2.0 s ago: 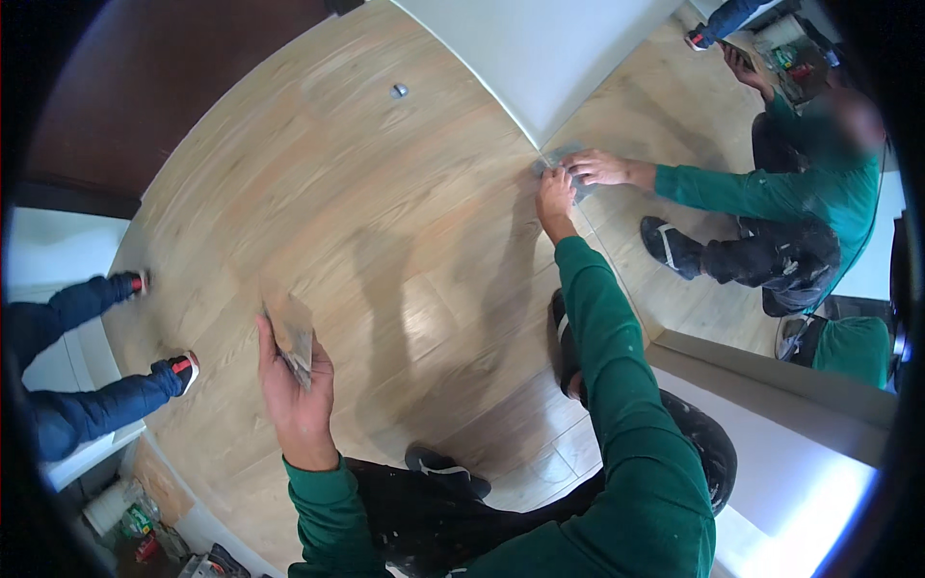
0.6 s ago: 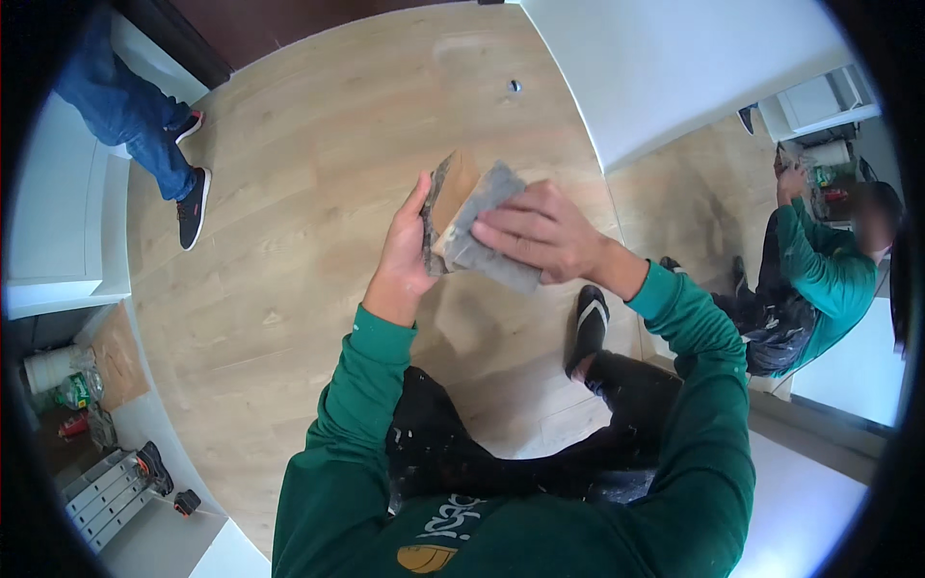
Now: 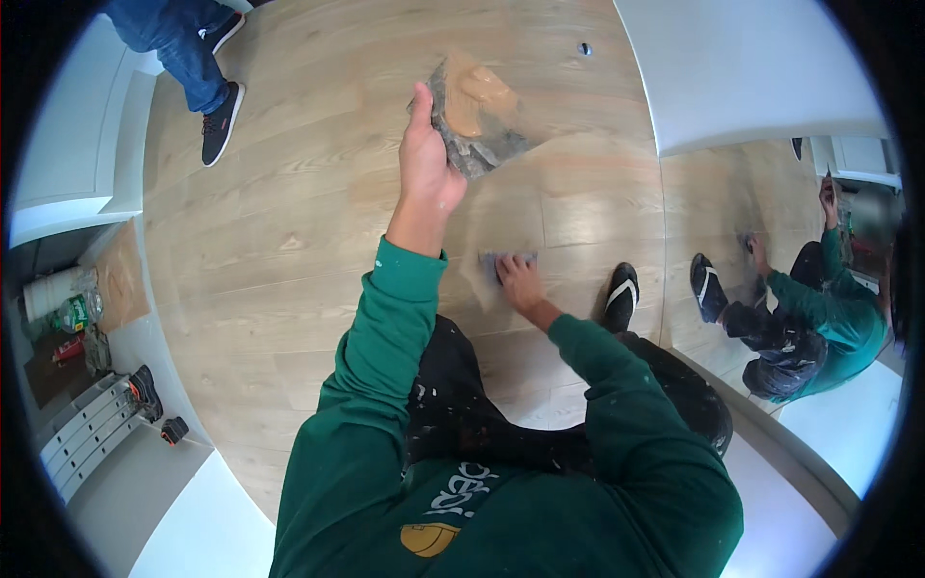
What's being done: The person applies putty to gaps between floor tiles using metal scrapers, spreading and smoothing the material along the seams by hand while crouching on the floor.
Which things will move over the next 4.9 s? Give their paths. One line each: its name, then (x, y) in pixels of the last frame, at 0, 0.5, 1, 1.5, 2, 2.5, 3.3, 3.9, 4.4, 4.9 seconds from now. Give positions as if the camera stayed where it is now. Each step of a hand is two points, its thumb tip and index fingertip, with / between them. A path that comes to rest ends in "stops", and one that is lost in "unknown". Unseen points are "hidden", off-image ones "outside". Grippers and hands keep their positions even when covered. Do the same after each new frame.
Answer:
metal scraper with putty mound and dark crust: (480, 116) (457, 100) (545, 163) (538, 155) (532, 140) (526, 127) (433, 105) (426, 112) (427, 116) (470, 119)
plain grey metal scraper: (503, 267) (605, 152) (592, 121) (601, 178) (673, 173) (663, 175) (562, 226) (567, 204) (558, 188) (593, 160)
left hand: (416, 85)/(453, 76) (385, 89)/(428, 75) (529, 122)/(518, 152) (508, 98)/(558, 113) (559, 181)/(559, 139) (494, 111)/(505, 107) (381, 101)/(407, 85) (377, 103)/(403, 86) (375, 106)/(406, 85) (415, 95)/(456, 86)
right hand: (509, 277)/(502, 260) (620, 153)/(610, 143) (621, 116)/(608, 101) (626, 201)/(595, 191) (701, 162)/(679, 150) (682, 176)/(665, 164) (581, 242)/(556, 237) (581, 219)/(558, 211) (573, 202)/(551, 193) (607, 185)/(592, 163)

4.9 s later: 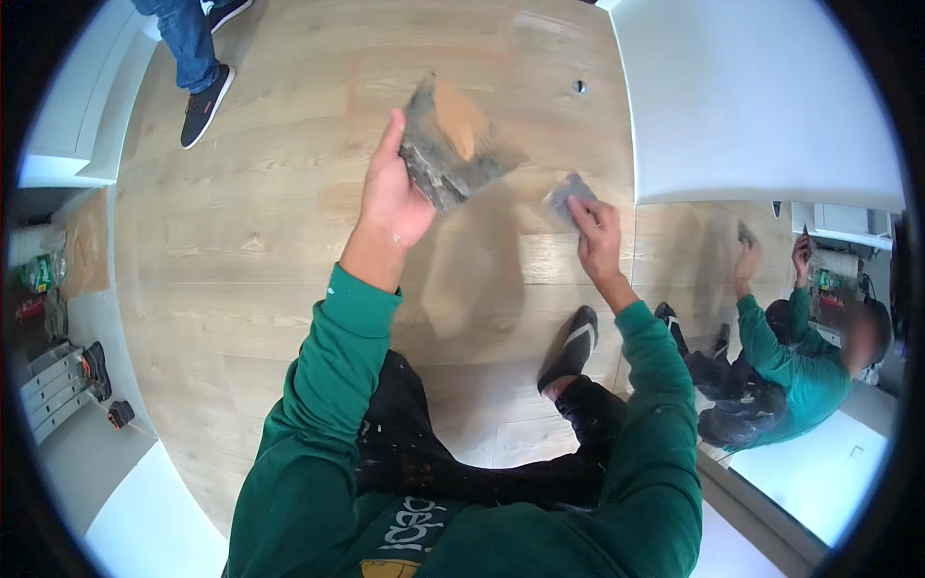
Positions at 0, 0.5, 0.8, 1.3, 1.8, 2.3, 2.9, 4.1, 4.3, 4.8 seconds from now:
metal scraper with putty mound and dark crust: (452, 144) (533, 212) (523, 180) (499, 156) (373, 104) (382, 103) (394, 101) (472, 122) (539, 183) (564, 190)
plain grey metal scraper: (572, 202) (614, 164) (658, 220) (639, 228) (538, 207) (525, 228) (532, 305) (559, 255) (642, 224) (683, 237)
left hand: (400, 111)/(444, 107) (505, 141)/(537, 162) (527, 193)/(532, 155) (490, 151)/(491, 140) (316, 106)/(340, 86) (324, 104)/(350, 86) (336, 104)/(360, 85) (424, 91)/(453, 86) (506, 129)/(538, 145) (531, 156)/(555, 164)
right hand: (582, 229)/(571, 205) (641, 199)/(613, 164) (703, 203)/(674, 194) (658, 209)/(635, 203) (543, 211)/(536, 206) (535, 238)/(526, 228) (533, 316)/(521, 302) (575, 274)/(559, 256) (638, 254)/(627, 222) (684, 265)/(683, 235)

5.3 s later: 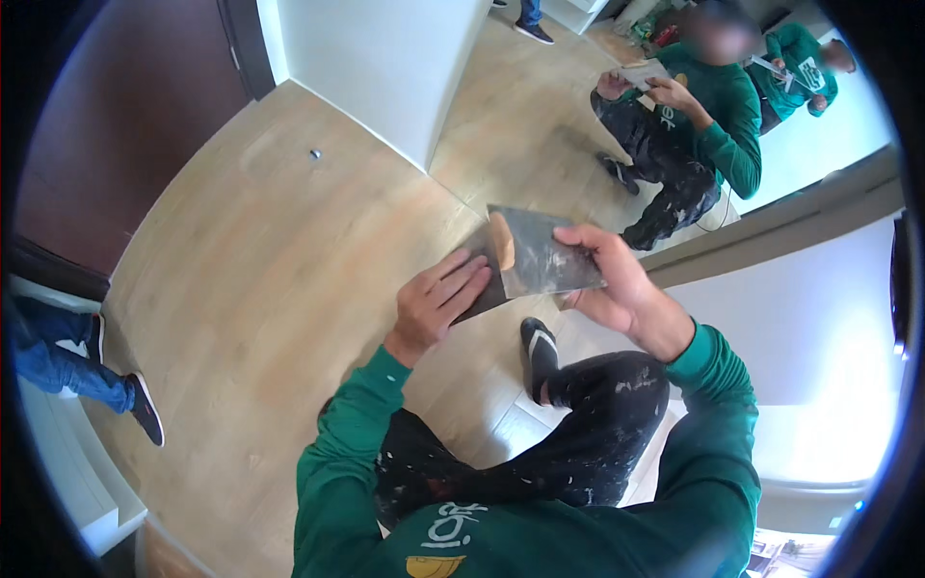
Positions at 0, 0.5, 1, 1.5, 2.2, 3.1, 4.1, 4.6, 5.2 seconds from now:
metal scraper with putty mound and dark crust: (480, 275) (261, 258) (262, 261) (262, 263) (281, 269) (409, 249) (387, 242) (342, 254) (342, 257)
plain grey metal scraper: (542, 251) (441, 288) (438, 317) (455, 289) (474, 260) (463, 194) (524, 226) (498, 232) (488, 240)
left hand: (470, 292)/(480, 272) (242, 293)/(248, 268) (238, 296)/(244, 269) (237, 288)/(247, 265) (251, 276)/(266, 254) (363, 228)/(392, 217) (355, 240)/(361, 228) (302, 253)/(319, 235) (304, 252)/(322, 237)
right hand: (561, 228)/(541, 234) (465, 295)/(449, 284) (454, 329)/(434, 316) (464, 299)/(448, 290) (484, 270)/(469, 260) (489, 205)/(458, 187) (527, 215)/(515, 216) (500, 234)/(501, 232) (491, 246)/(489, 241)

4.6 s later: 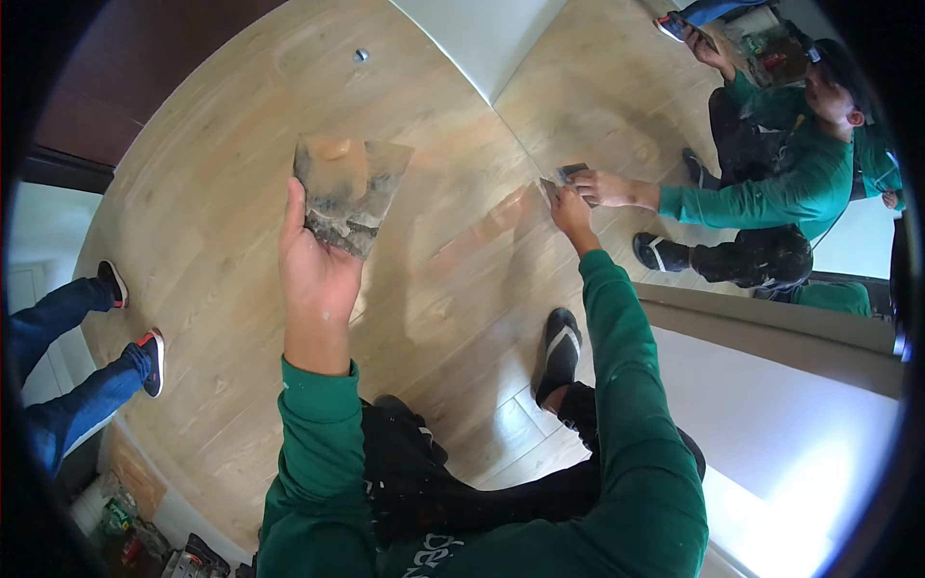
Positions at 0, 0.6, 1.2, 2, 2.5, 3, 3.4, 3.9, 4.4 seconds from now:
metal scraper with putty mound and dark crust: (347, 189) (344, 195) (345, 204) (338, 200) (346, 205) (428, 243) (427, 231) (365, 207) (367, 216)
plain grey metal scraper: (551, 192) (537, 198) (539, 192) (437, 259) (470, 216) (502, 216) (545, 189) (554, 209) (550, 185)
left hand: (292, 181)/(320, 158) (293, 181)/(321, 163) (301, 187)/(328, 168) (292, 185)/(317, 165) (299, 179)/(334, 156) (390, 182)/(435, 183) (396, 177)/(416, 181) (312, 163)/(348, 154) (311, 172)/(348, 163)
right hand: (553, 196)/(554, 193) (539, 206)/(538, 200) (538, 200)/(538, 193) (442, 274)/(441, 260) (489, 235)/(473, 212) (523, 263)/(492, 220) (568, 237)/(528, 211) (560, 213)/(560, 209) (549, 195)/(548, 189)

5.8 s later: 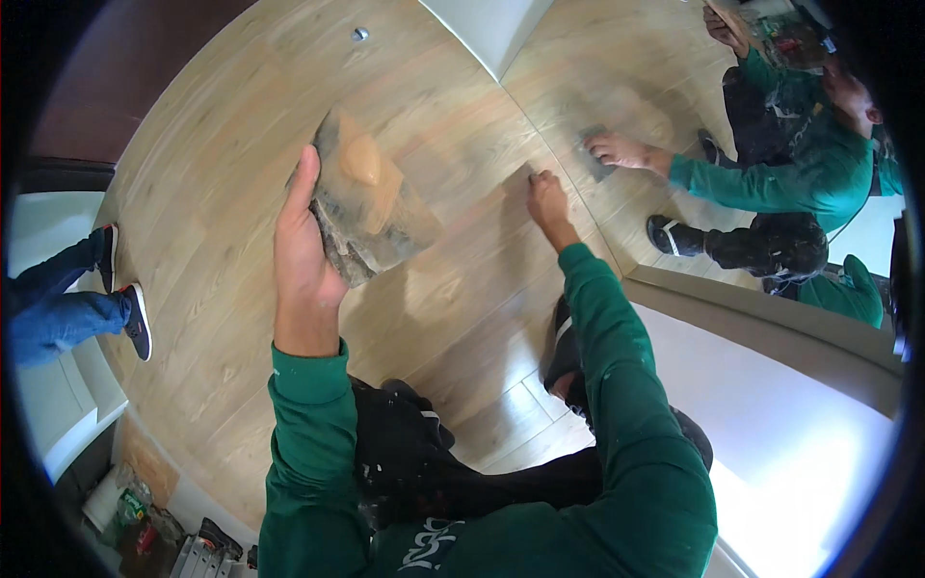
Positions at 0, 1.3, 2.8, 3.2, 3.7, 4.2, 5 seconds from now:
metal scraper with putty mound and dark crust: (364, 199) (432, 197) (324, 196) (361, 176) (272, 260) (141, 547) (193, 467)
plain grey metal scraper: (530, 175) (506, 144) (413, 264) (440, 206) (289, 159) (225, 391) (301, 328)
left hand: (305, 150)/(344, 140) (388, 138)/(435, 144) (284, 154)/(316, 146) (291, 145)/(330, 129) (195, 233)/(245, 194) outside/(134, 556) (206, 503)/(188, 473)
right hand: (532, 186)/(530, 180) (539, 210)/(505, 165) (409, 282)/(418, 258) (434, 211)/(428, 196) (369, 196)/(272, 185) (191, 294)/(189, 339) (302, 332)/(297, 325)

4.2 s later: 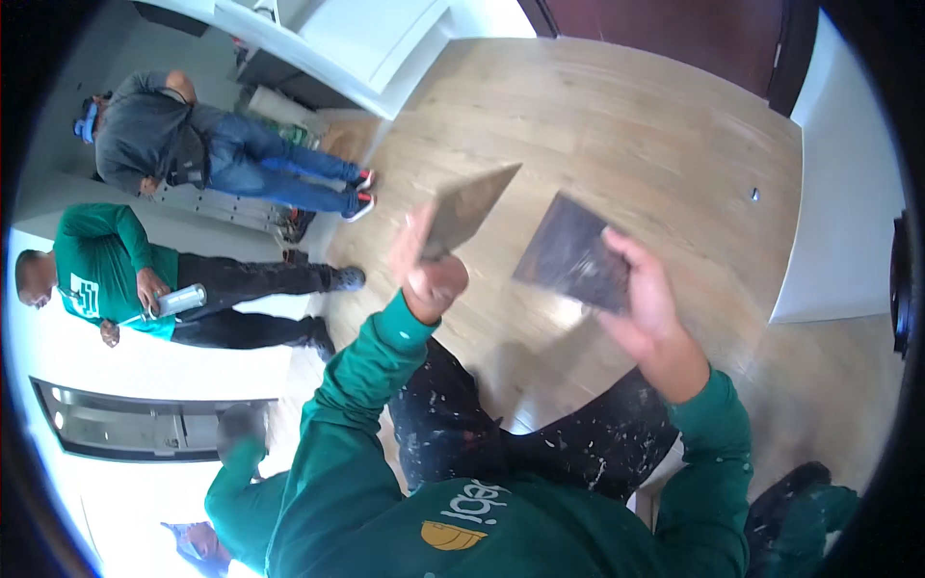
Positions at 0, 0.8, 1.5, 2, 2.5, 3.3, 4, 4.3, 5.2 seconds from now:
metal scraper with putty mound and dark crust: (465, 210) (406, 209) (383, 213) (407, 202) (413, 202) (414, 204) (395, 224) (397, 225) (363, 245)
plain grey metal scraper: (575, 253) (556, 266) (535, 278) (564, 290) (573, 317) (623, 339) (529, 265) (573, 285) (526, 265)
left hand: (434, 255)/(437, 197) (378, 224)/(394, 205) (358, 230)/(370, 212) (378, 215)/(391, 199) (388, 210)/(402, 197) (388, 206)/(403, 195) (362, 238)/(377, 222) (364, 239)/(379, 222) (335, 259)/(345, 243)
right hand: (614, 229)/(587, 228) (556, 268)/(555, 262) (546, 290)/(544, 273) (570, 304)/(571, 287) (586, 323)/(588, 307) (616, 357)/(625, 330) (536, 278)/(520, 273) (576, 300)/(561, 293) (535, 276)/(519, 267)

